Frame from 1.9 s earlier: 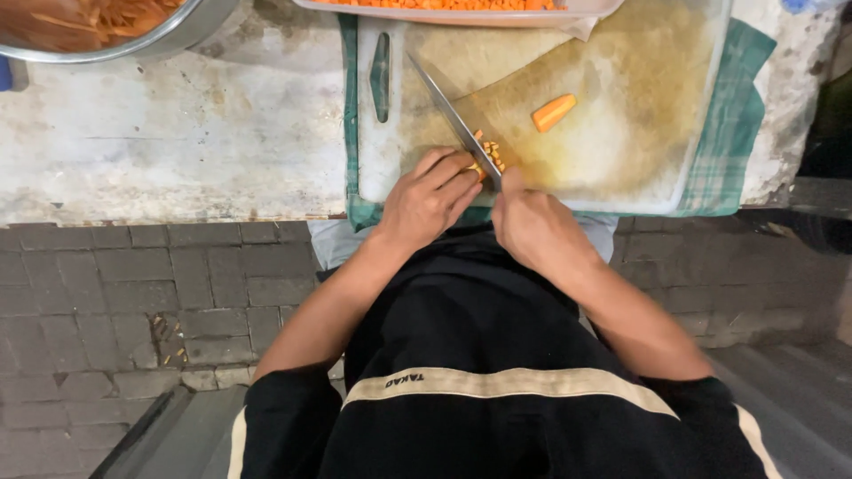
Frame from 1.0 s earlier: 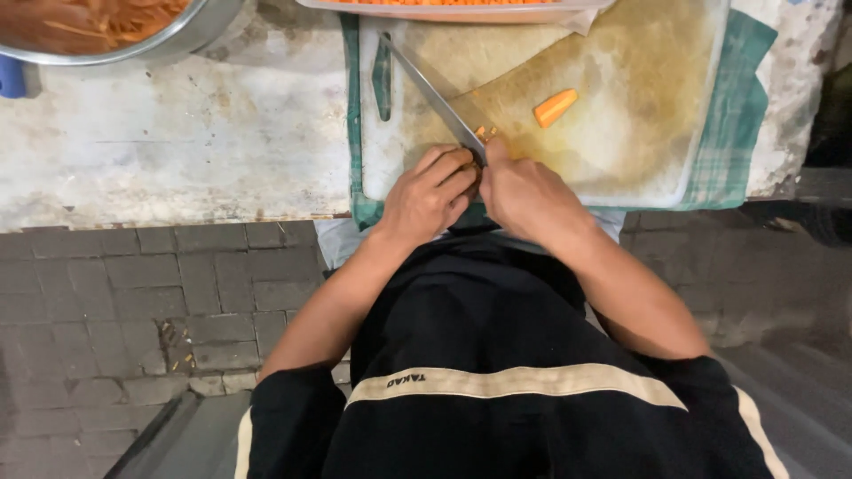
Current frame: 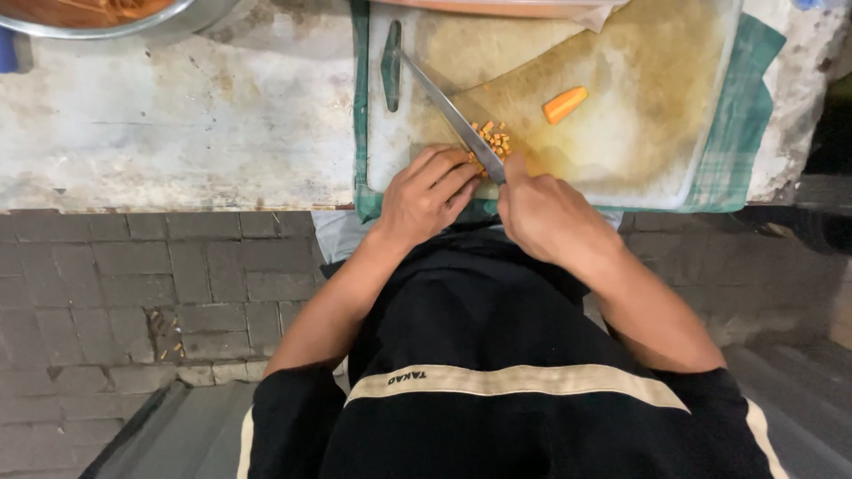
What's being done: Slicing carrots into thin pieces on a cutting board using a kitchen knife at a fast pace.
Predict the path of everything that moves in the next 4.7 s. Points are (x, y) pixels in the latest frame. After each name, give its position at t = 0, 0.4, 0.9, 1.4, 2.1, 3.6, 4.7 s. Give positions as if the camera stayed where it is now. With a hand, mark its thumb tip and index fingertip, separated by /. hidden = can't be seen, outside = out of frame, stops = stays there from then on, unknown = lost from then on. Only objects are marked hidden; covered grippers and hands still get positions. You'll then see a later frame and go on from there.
kitchen knife with black handle: (479, 148) (455, 128) (512, 175) (617, 97) (546, 188) (540, 211) (610, 190)
small pile of diced carrot: (489, 145) (492, 137) (512, 153) (507, 180) (502, 153) hidden hidden
left hand: (476, 173)/(482, 167) (471, 171)/(476, 165) (510, 176)/(523, 155) (645, 63)/(652, 58) (505, 147)/(471, 92) (542, 131)/(513, 75) (592, 69)/(591, 60)
right hand: (501, 192)/(513, 183) (480, 173)/(489, 163) (520, 201)/(537, 175) (640, 144)/(683, 145) (564, 237)/(565, 203) (558, 251)/(558, 224) (603, 241)/(628, 212)

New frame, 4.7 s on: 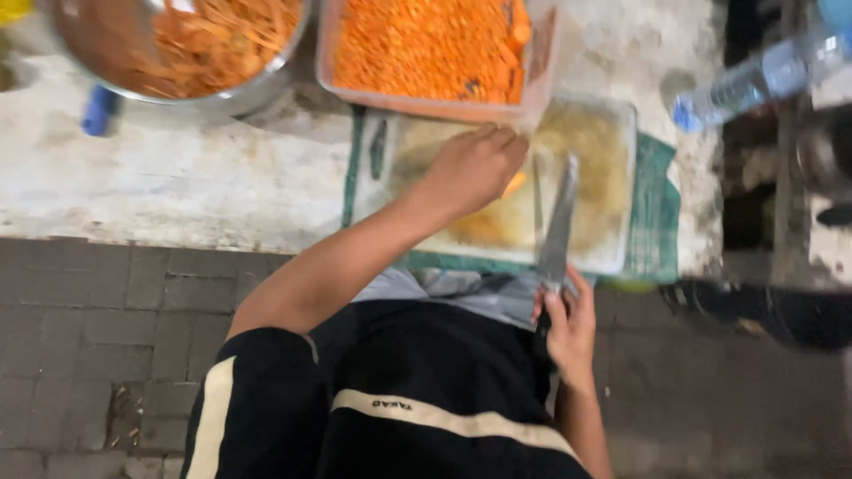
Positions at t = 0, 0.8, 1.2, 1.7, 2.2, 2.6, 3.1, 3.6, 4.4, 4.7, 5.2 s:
kitchen knife with black handle: (555, 250) (493, 242) (471, 238) (461, 214) (472, 245) (458, 219) (471, 246) (485, 239) (483, 245) (488, 243) (466, 205)
tapered carrot piece: (514, 182) (452, 215) (455, 213) (455, 206) (450, 194) (449, 196) (446, 199) (449, 204) (442, 214) (442, 216) (463, 230)
left hand: (519, 147)/(520, 143) (443, 231)/(451, 226) (455, 219)/(458, 216) (453, 214)/(458, 211) (454, 216)/(456, 212) (452, 216)/(454, 214) (449, 220)/(450, 216) (447, 217)/(450, 201) (448, 224)/(437, 198) (447, 230)/(440, 209) (456, 239)/(461, 235)
right hand: (555, 295)/(572, 269) (509, 285)/(510, 249) (498, 294)/(488, 257) (491, 272)/(479, 232) (502, 303)/(489, 263) (489, 282)/(477, 241) (506, 303)/(490, 262) (504, 275)/(496, 227) (514, 313)/(501, 268) (515, 307)/(504, 261) (497, 265)/(483, 226)

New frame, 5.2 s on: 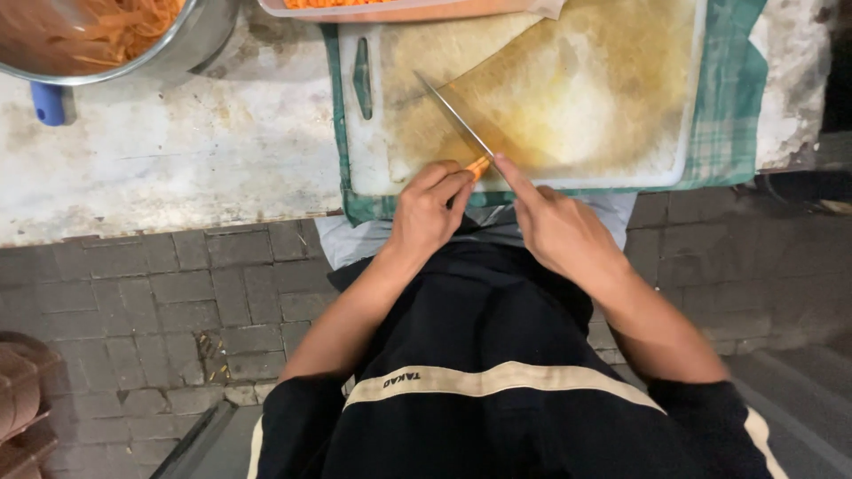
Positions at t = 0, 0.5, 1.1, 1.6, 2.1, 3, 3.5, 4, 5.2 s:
kitchen knife with black handle: (477, 138) (461, 126) (455, 120) (448, 121) (444, 125) (438, 121) (439, 123) (430, 115) (501, 179)
tapered carrot piece: (477, 168) (466, 155) (462, 152) (459, 150) (452, 146) (452, 134) (454, 152) (449, 154) (455, 126)
left hand: (471, 179)/(476, 174) (466, 164)/(472, 161) (464, 160)/(469, 157) (463, 159)/(468, 154) (454, 162)/(455, 158) (450, 154)/(456, 152) (450, 163)/(451, 148) (445, 161)/(446, 153) (493, 160)/(501, 157)
right hand: (521, 205)/(500, 160) (503, 193)/(483, 143) (495, 183)/(474, 130) (484, 181)/(465, 124) (481, 192)/(462, 136) (476, 188)/(457, 129) (472, 193)/(455, 129) (466, 185)/(448, 121) (535, 231)/(559, 212)

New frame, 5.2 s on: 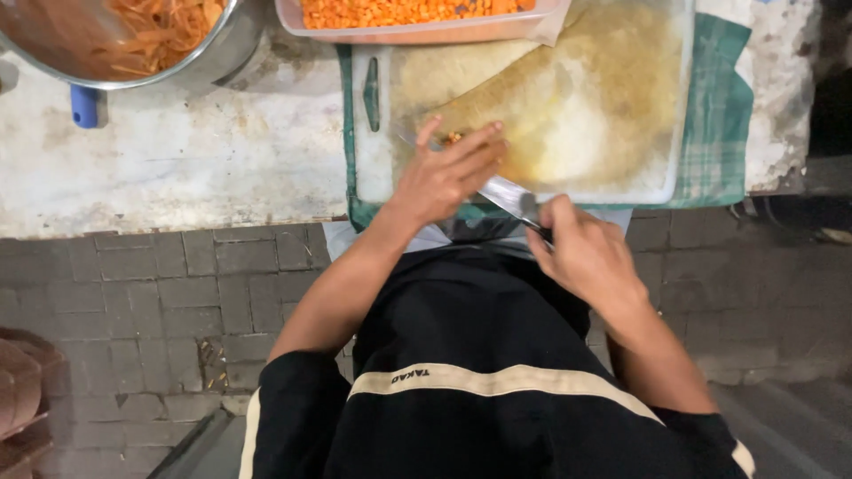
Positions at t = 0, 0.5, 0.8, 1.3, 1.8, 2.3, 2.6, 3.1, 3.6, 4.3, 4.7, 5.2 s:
kitchen knife with black handle: (499, 192) (561, 213) (503, 205) (482, 199) (552, 199) (693, 113) (660, 96) (685, 90) (581, 140) (501, 180) (498, 181) (458, 154)
tapered carrot piece: (457, 140) (476, 156) hidden hidden hidden hidden hidden hidden hidden hidden hidden hidden
short thick carrot chunk: hidden hidden hidden outside outside outside outside (497, 35) (470, 158) (478, 149) (473, 142) (469, 133)
left hand: (491, 172)/(499, 170) (459, 140)/(445, 100) (515, 128)/(478, 82) (474, 123)/(449, 74) unknown
right hand: (531, 242)/(554, 224) (576, 251)/(576, 231) (504, 220)/(513, 208) (479, 227)/(484, 212) (556, 249)/(563, 227) (664, 164)/(689, 149) (641, 145)/(664, 132) (658, 145)/(679, 129) (595, 184)/(602, 150) (541, 213)/(529, 186) (540, 207)/(543, 200) (508, 179)/(510, 176)

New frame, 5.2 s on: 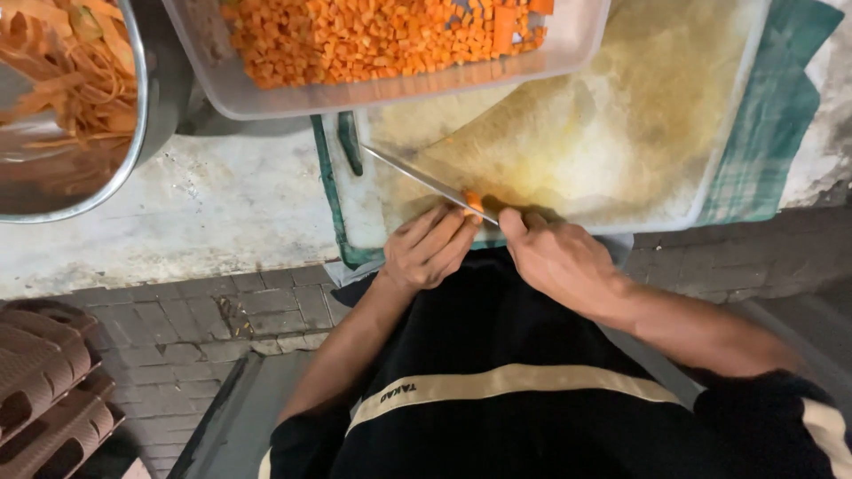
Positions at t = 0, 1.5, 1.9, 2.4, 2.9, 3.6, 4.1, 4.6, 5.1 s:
kitchen knife with black handle: (459, 201) (491, 230) (447, 196) (504, 239) (518, 253) (452, 194) (504, 255) (502, 247) (442, 199)
short thick carrot chunk: (473, 204) (475, 217) (467, 229) (480, 258) (478, 241) (468, 246) (476, 261) (463, 245) (456, 249)
left hand: (474, 239)/(476, 227) (470, 248)/(478, 235) (467, 252)/(478, 236) (478, 255)/(481, 250) (475, 251)/(482, 241) (467, 252)/(474, 244) (471, 255)/(476, 250) (454, 263)/(470, 243) (453, 263)/(468, 243)
right hand: (517, 233)/(519, 230) (543, 258)/(551, 264) (494, 224)/(494, 217) (547, 281)/(556, 279) (567, 287)/(575, 291) (492, 229)/(493, 216) (551, 288)/(559, 287) (548, 278)/(560, 279) (488, 230)/(488, 221)

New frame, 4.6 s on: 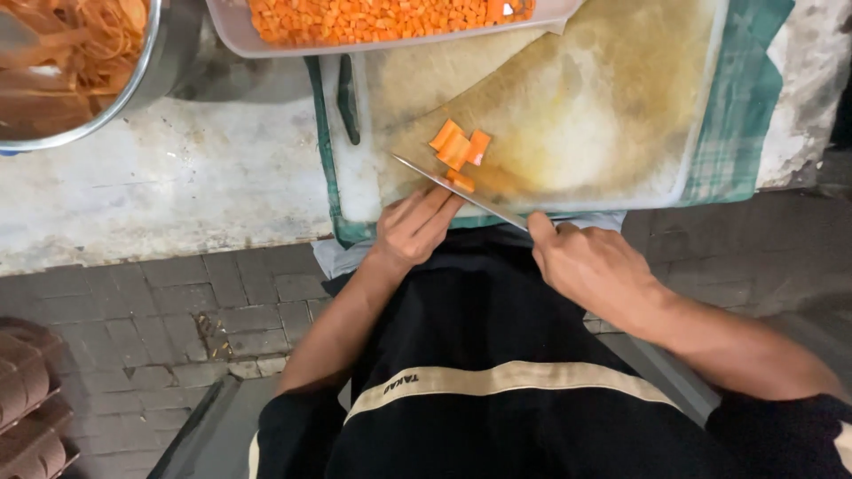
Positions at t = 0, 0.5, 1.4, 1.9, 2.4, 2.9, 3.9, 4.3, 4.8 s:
kitchen knife with black handle: (495, 210) (437, 162) (497, 215) (465, 191) (470, 149) (577, 197) (632, 215) (533, 198) (487, 201)
short thick carrot chunk: (459, 181) (451, 184) (469, 203) (453, 178) (457, 203) (468, 168) (573, 84) stops
flat carrot slice: hidden hidden hidden hidden hidden hidden (542, 83) (459, 187) (463, 172)
left hand: (450, 212)/(465, 195) (448, 210)/(463, 195) (459, 209)/(465, 204) (453, 202)/(462, 194) (465, 204)/(465, 198) (471, 169)/(466, 154) (567, 98)/(559, 53) (467, 170)/(458, 159) (469, 191)/(469, 186)
right hand: (541, 239)/(553, 240) (482, 193)/(482, 185) (543, 247)/(551, 243) (509, 218)/(519, 215) (491, 190)/(496, 165) (574, 240)/(578, 245) (611, 248)/(609, 254) (542, 249)/(548, 222) (523, 270)/(506, 221)

